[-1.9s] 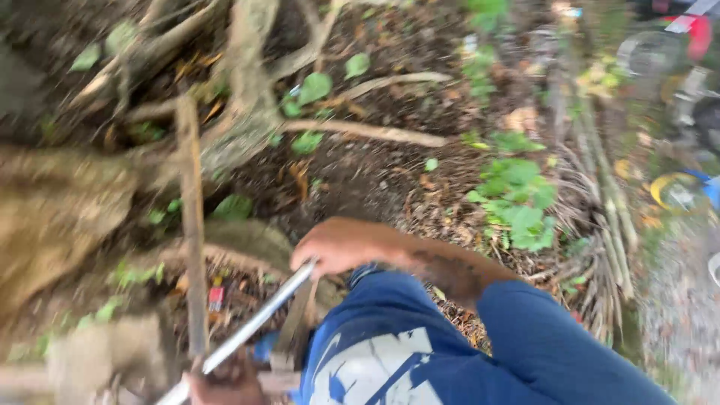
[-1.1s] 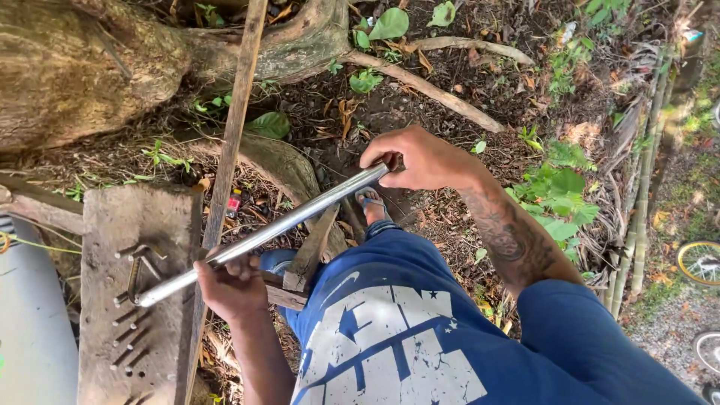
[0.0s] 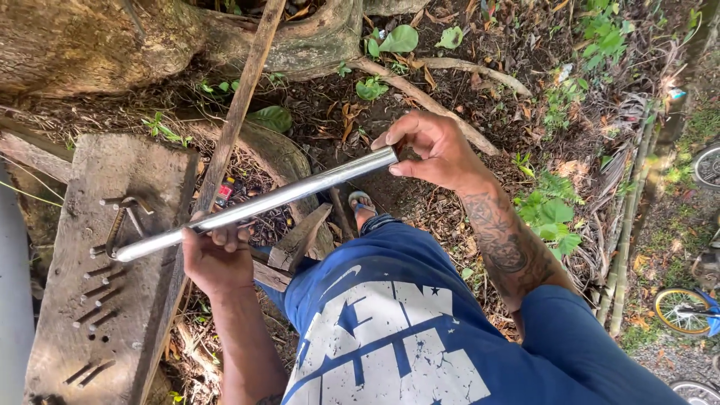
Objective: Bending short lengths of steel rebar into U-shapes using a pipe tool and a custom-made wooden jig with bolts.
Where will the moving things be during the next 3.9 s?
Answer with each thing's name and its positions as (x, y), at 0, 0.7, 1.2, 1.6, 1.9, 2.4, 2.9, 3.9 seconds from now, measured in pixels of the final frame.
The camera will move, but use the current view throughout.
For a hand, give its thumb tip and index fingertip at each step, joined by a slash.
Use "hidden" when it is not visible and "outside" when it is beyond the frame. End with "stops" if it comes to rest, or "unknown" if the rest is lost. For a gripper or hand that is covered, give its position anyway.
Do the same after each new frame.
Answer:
shiny steel pipe: (257, 205) (260, 218) (274, 229) (264, 233) (276, 204) (370, 195) (375, 193) (413, 180)
left hand: (181, 233)/(202, 219) (182, 240)/(206, 231) (187, 251)/(219, 257) (187, 257)/(215, 257) (227, 218)/(240, 227) (389, 200)/(368, 195) (399, 199)/(378, 184) (433, 204)/(421, 161)
right hand: (392, 173)/(391, 147) (388, 179)/(383, 157) (388, 207)/(377, 178) (380, 197)/(364, 169) (401, 162)/(389, 144) (405, 188)/(399, 183) (390, 183)/(393, 182) (386, 184)/(382, 176)

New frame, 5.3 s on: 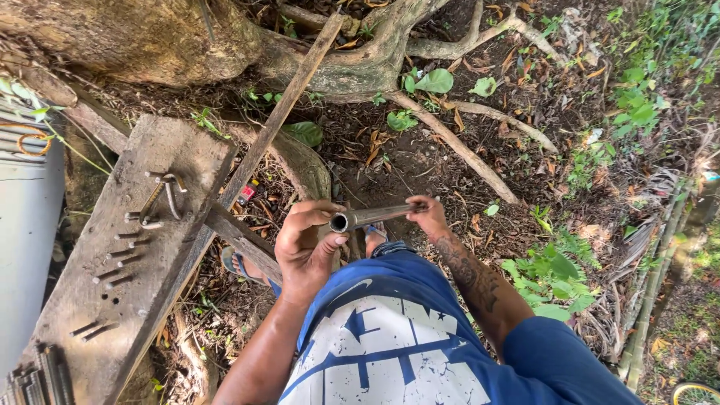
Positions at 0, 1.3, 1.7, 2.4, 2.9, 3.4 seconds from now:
shiny steel pipe: (377, 215) (363, 217) (260, 243) (277, 334) (282, 336) (268, 330)
left hand: (347, 240)/(329, 220) (327, 238)/(310, 210) (276, 248)/(252, 230) (296, 346)/(274, 338) (296, 343)/(278, 330) (284, 339)/(271, 330)
right hand: (404, 218)/(405, 203) (397, 222)/(398, 210) (361, 267)/(350, 248) unknown

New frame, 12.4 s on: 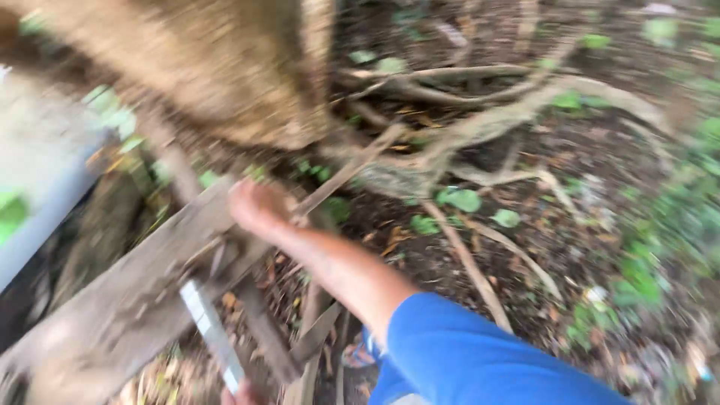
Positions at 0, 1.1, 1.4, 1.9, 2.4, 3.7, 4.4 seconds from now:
shiny steel pipe: (219, 347) (256, 350) (247, 333) (241, 337) (245, 315) (272, 322) (273, 336)
left hand: (250, 380)/(253, 378) (255, 355)/(268, 352) (248, 345)/(253, 346) (244, 358)/(244, 357) (247, 342)/(248, 339) outside outside
right hand: (235, 192)/(240, 213) (251, 164)/(258, 174) (247, 168)/(255, 179) (245, 165)/(254, 178) (245, 165)/(254, 178) (251, 163)/(260, 171) (246, 166)/(256, 177)

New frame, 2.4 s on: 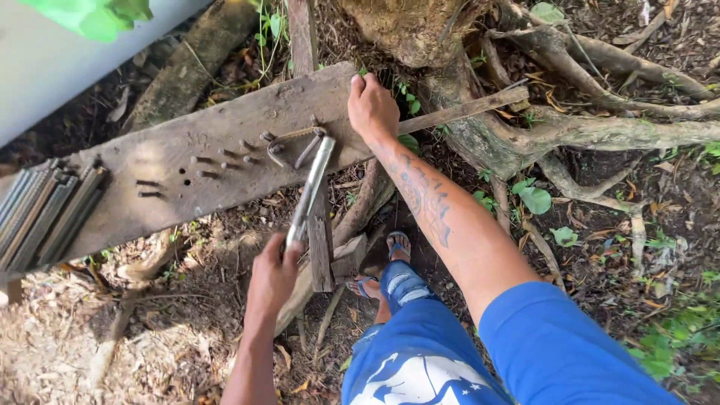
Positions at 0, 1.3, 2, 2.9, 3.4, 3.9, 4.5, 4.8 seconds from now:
shiny steel pipe: (300, 220) (309, 236) (310, 249) (313, 240) (327, 249) (298, 270) (284, 255) (302, 271)
left hand: (295, 246)/(292, 243) (298, 319)/(292, 328) (298, 351)/(289, 345) (301, 332)/(288, 318) (332, 345)/(328, 339) (311, 358)/(322, 351) (290, 339)/(294, 332) (313, 356)/(323, 349)

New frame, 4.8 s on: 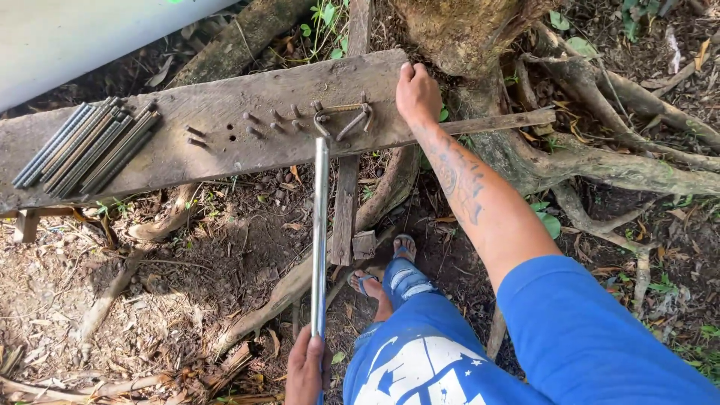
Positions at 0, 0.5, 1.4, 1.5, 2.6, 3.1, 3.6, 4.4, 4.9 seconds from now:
shiny steel pipe: (319, 247) (326, 241) (334, 211) (336, 212) (349, 243) (364, 237) (367, 230) (359, 218) (360, 223)
bent steel rebar piece: (342, 115) (344, 113) (343, 99) (343, 98) (323, 113) (333, 81) (331, 69) (333, 62) (328, 56)
left hand: (317, 332)/(327, 328) (317, 337)/(346, 331) (359, 295)/(347, 289) (364, 296)/(356, 294) (394, 314)/(380, 308) (412, 312)/(393, 302) (426, 303)/(413, 292) (407, 289)/(392, 290) (419, 294)/(401, 291)
right hand: (410, 63)/(405, 83) (411, 61)/(408, 81) (406, 54)/(409, 69) (406, 55)/(407, 70) (365, 69)/(377, 53) (329, 111)/(319, 95) (329, 107)/(324, 96) (332, 104)/(327, 92) (326, 99)/(321, 86)

